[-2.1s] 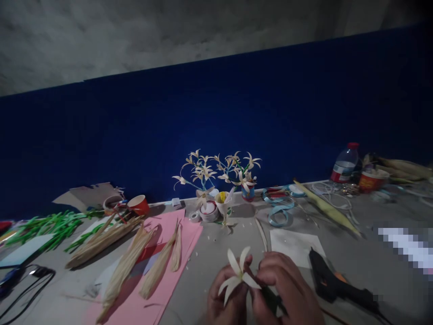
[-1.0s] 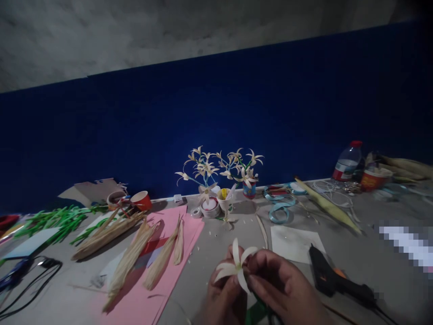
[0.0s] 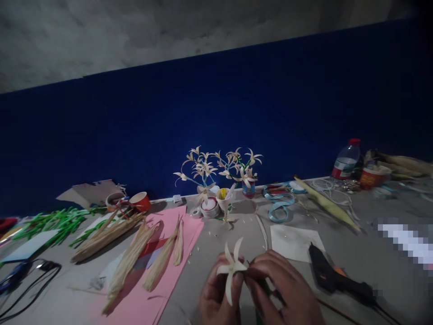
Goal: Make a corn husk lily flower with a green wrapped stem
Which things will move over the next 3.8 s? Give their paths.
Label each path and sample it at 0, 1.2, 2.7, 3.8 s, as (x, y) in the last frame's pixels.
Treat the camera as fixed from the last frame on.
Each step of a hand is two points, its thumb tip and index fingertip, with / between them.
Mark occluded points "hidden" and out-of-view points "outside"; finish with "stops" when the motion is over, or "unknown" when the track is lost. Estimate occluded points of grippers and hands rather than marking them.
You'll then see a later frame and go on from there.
green ribbon strip: hidden (252, 311) (253, 318) (262, 319)
right hand: (254, 278)/(249, 284) (248, 275)/(249, 282) (247, 271)/(251, 288) (252, 269)/(251, 284)

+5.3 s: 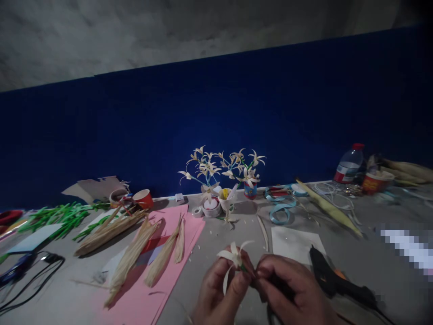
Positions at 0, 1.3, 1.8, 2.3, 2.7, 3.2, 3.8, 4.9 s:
corn husk lily flower with stem: (238, 262) (241, 259) (239, 258) (242, 245) (239, 244) (238, 250) (237, 246) (227, 251)
green ribbon strip: hidden hidden hidden (293, 317) (295, 310) (288, 307) (257, 295) (258, 296)
left hand: (239, 272)/(232, 259) (249, 276)/(245, 268) (249, 274)/(250, 267) (249, 258)/(244, 258) (246, 261)/(244, 261) (244, 262)/(241, 261) (246, 260)/(245, 258) (242, 261)/(240, 263)
right hand: (255, 281)/(260, 292) (253, 274)/(261, 291) (252, 276)/(260, 285) (250, 258)/(257, 273) (250, 273)/(260, 271) (248, 270)/(257, 275) (253, 264)/(256, 270) unknown

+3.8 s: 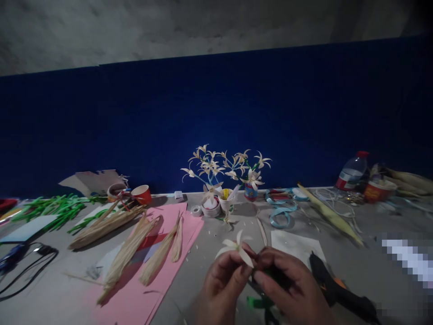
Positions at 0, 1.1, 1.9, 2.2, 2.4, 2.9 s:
corn husk lily flower with stem: (239, 250) (230, 254) (233, 257) (235, 257) (236, 259) (238, 262)
left hand: (249, 265)/(247, 263) (245, 267)/(242, 268) (250, 272)/(246, 268) stops

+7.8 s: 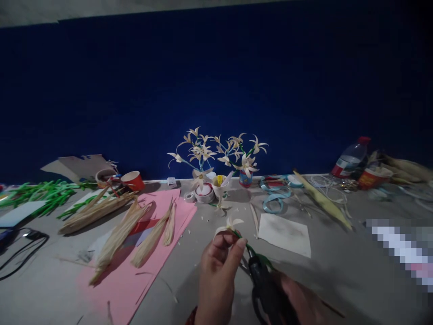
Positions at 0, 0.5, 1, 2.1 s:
green ribbon strip: (262, 260) (264, 263) (249, 269) (250, 289)
left hand: (243, 239)/(237, 243) (244, 238)/(237, 243) (238, 237)/(232, 244) (254, 244)/(243, 253)

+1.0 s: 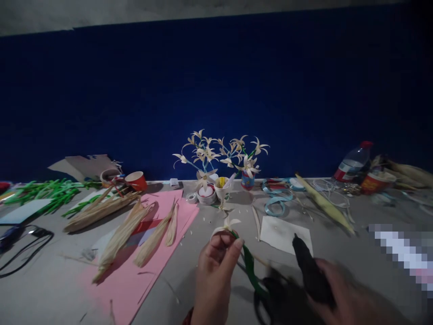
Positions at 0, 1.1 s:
corn husk lily flower with stem: (230, 229) (242, 233)
green ribbon strip: (251, 270) (252, 290)
left hand: (240, 238)/(234, 245) (256, 245)/(245, 253)

